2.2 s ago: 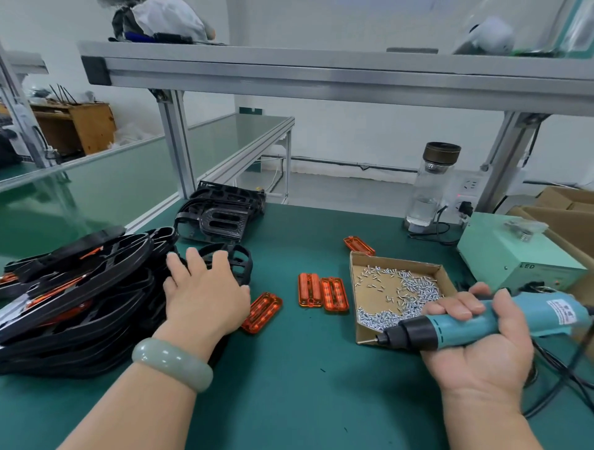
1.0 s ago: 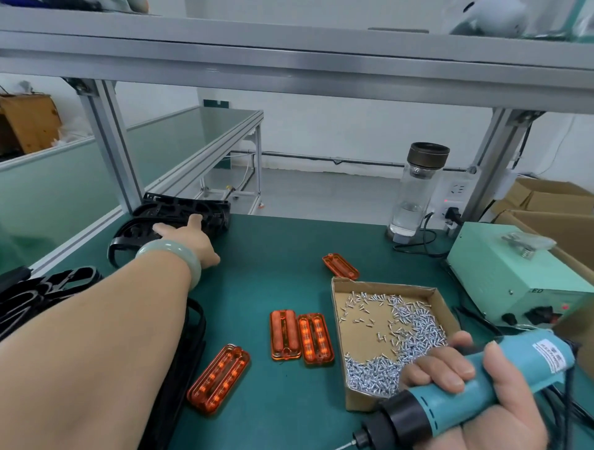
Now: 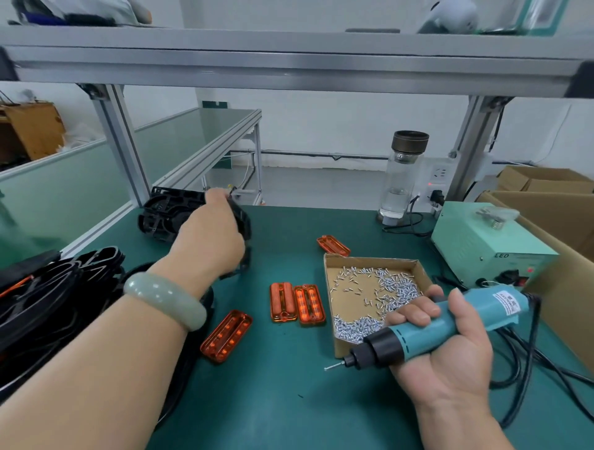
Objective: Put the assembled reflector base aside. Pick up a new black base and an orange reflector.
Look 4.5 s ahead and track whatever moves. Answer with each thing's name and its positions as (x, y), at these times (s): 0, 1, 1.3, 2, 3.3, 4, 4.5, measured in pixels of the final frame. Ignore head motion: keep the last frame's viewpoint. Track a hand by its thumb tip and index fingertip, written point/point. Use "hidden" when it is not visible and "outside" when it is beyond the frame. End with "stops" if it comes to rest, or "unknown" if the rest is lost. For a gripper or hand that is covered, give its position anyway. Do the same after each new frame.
teal electric screwdriver: (440, 326) (476, 330) (485, 333) (480, 332) (458, 332) stops
black plastic base: (232, 234) (310, 363) (322, 405) (321, 424) (315, 430) stops
orange reflector: (283, 302) (283, 302) (283, 302) (283, 302) (283, 307) (287, 324) (284, 333)
left hand: (227, 227)/(223, 193) (251, 341)/(267, 292) (266, 382)/(275, 304) outside/(321, 327) (254, 285)/(305, 292) (223, 280)/(318, 296) (284, 322)/(322, 318)
right hand: (450, 290)/(438, 293) (511, 300)/(480, 286) (517, 301)/(487, 288) (507, 301)/(480, 289) (484, 297)/(460, 289) (481, 297)/(459, 291) (478, 300)/(457, 292)

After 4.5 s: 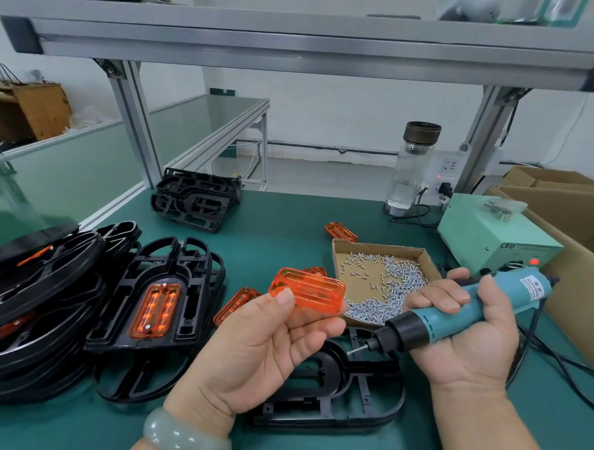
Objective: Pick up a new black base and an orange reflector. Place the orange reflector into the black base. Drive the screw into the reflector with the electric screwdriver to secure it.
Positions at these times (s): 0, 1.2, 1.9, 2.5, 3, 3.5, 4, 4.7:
teal electric screwdriver: (460, 309) (462, 307) (461, 309) (446, 309) stops
orange reflector: (308, 290) (297, 348) (300, 373) (308, 373) stops
left hand: (303, 288)/(335, 290) (296, 305)/(296, 318) (300, 336)/(300, 329) (308, 350)/(310, 340) (363, 291)/(369, 270) (351, 296)/(353, 290) (385, 265)/(384, 268) (311, 277)/(318, 268)
right hand: (484, 279)/(464, 273) (486, 275)/(465, 272) (486, 276)/(464, 271) (452, 276)/(451, 272) (444, 274)/(443, 272) (444, 276)/(442, 272) (447, 275)/(444, 272) (449, 273)/(447, 271)

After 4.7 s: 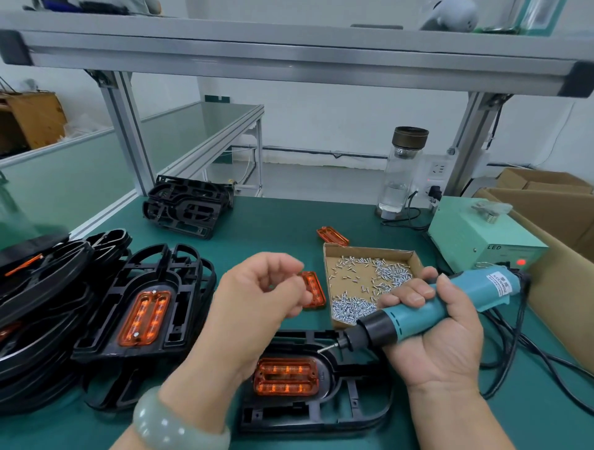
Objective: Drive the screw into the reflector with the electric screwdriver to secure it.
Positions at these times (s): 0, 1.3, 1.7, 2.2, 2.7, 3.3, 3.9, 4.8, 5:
teal electric screwdriver: (431, 308) (424, 310) (422, 310) (422, 308) (428, 306) (457, 304) (460, 293) (449, 281) (432, 264)
black plastic base: (314, 382) (314, 382) (314, 382) (314, 382) (314, 382) (317, 382) (332, 387) stops
orange reflector: (286, 377) (286, 377) (286, 377) (286, 377) (286, 377) (300, 377) (314, 381) stops
small silver screw: hidden (317, 329) (319, 328) (319, 331) (321, 332) (329, 341) (335, 368) (330, 375) (328, 376)
left hand: (299, 281)/(305, 272) (307, 329)/(314, 327) (308, 326)/(316, 324) (306, 327)/(313, 339) (312, 330)/(313, 335) (308, 364)/(307, 355) (315, 370)/(317, 359) (318, 364)/(321, 355) (319, 364)/(323, 354)
right hand: (433, 275)/(432, 273) (433, 273)/(430, 280) (431, 273)/(428, 279) (429, 273)/(426, 277) (430, 271)/(430, 276) (459, 266)/(451, 274) (431, 265)/(436, 271) (396, 272)/(402, 269) (358, 273)/(368, 265)

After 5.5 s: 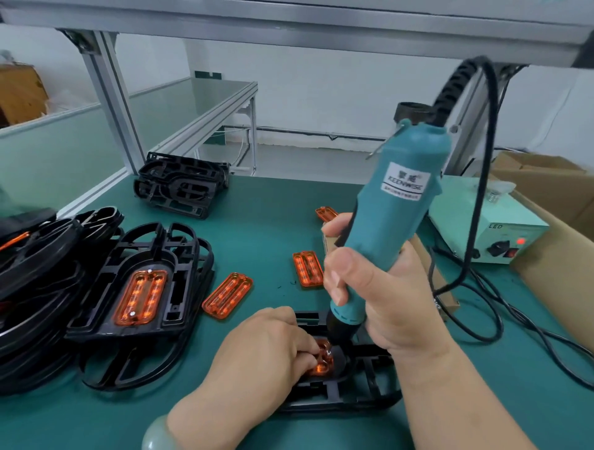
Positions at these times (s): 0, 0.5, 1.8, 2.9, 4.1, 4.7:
teal electric screwdriver: (387, 223) (399, 231) (439, 244) (462, 248) (448, 256) (431, 268)
orange reflector: (318, 359) (319, 359) (319, 357) (302, 357) stops
left hand: (324, 347)/(333, 333) (324, 344)/(329, 329) (323, 343)/(329, 327) (357, 272)/(358, 250) (312, 251)/(317, 245) (284, 298)/(295, 288)
right hand: (325, 256)/(326, 234) (335, 258)/(332, 234) (371, 260)/(356, 245) (433, 229)/(426, 226) (441, 226)/(426, 220) (436, 229)/(434, 233)

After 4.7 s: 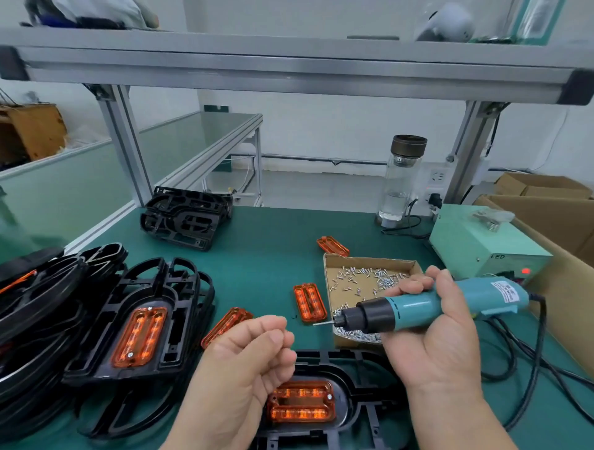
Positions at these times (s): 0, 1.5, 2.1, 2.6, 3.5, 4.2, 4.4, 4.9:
teal electric screwdriver: (431, 305) (418, 306) (441, 302) (431, 296) (419, 292) (411, 284) (371, 273) (329, 267)
black plastic base: (332, 404) (332, 404) (332, 404) (334, 409) (349, 414) (350, 413) (348, 415) (346, 420)
orange reflector: (302, 401) (302, 401) (302, 401) (307, 401) (327, 402) stops
small silver screw: hidden (299, 331) (310, 333) (305, 363) (303, 401) (299, 402) (297, 406) (293, 409)
left hand: (281, 339)/(292, 328) (289, 328)/(301, 338) (276, 345)/(281, 359) (292, 406)/(289, 377) (314, 420)/(305, 377) (314, 421)/(305, 380) (316, 423)/(303, 397) (321, 426)/(319, 400)
right hand: (434, 265)/(432, 268) (409, 268)/(414, 274) (430, 264)/(434, 273) (404, 265)/(411, 267) (372, 282)/(377, 273) (347, 286)/(355, 275) (311, 294)/(316, 277) (273, 307)/(272, 282)

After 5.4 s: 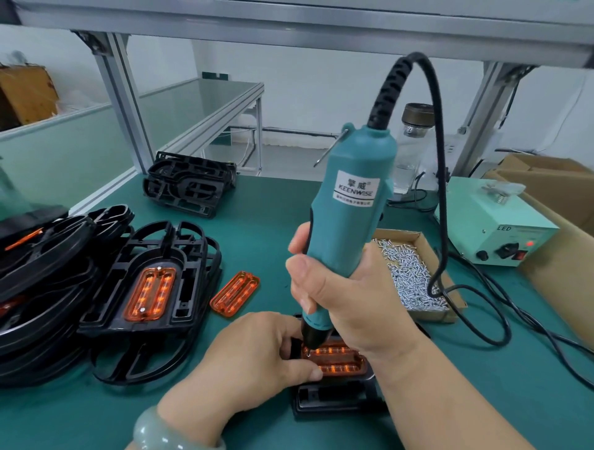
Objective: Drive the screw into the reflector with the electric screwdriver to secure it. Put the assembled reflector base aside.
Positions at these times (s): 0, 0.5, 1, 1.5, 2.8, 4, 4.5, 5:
teal electric screwdriver: (343, 227) (375, 230) (444, 272) (439, 270) (461, 272) (450, 275) stops
black plastic base: (351, 373) (351, 372) (344, 374) (348, 374) (366, 369) (194, 246) (175, 258) (163, 227)
orange reflector: (334, 359) (333, 358) (334, 362) (335, 364) (348, 366) (187, 262) (163, 272) (160, 273)
left hand: (330, 377)/(328, 360) (328, 375)/(318, 358) (328, 371)/(324, 333) (330, 370)/(326, 335) (360, 327)/(361, 290) (165, 220)/(183, 198) (144, 231)/(144, 227) (222, 236)/(212, 241)
right hand: (287, 262)/(292, 250) (310, 263)/(317, 243) (359, 277)/(360, 254) (364, 284)/(351, 257) (492, 242)/(463, 238) (483, 248)/(452, 242) stops

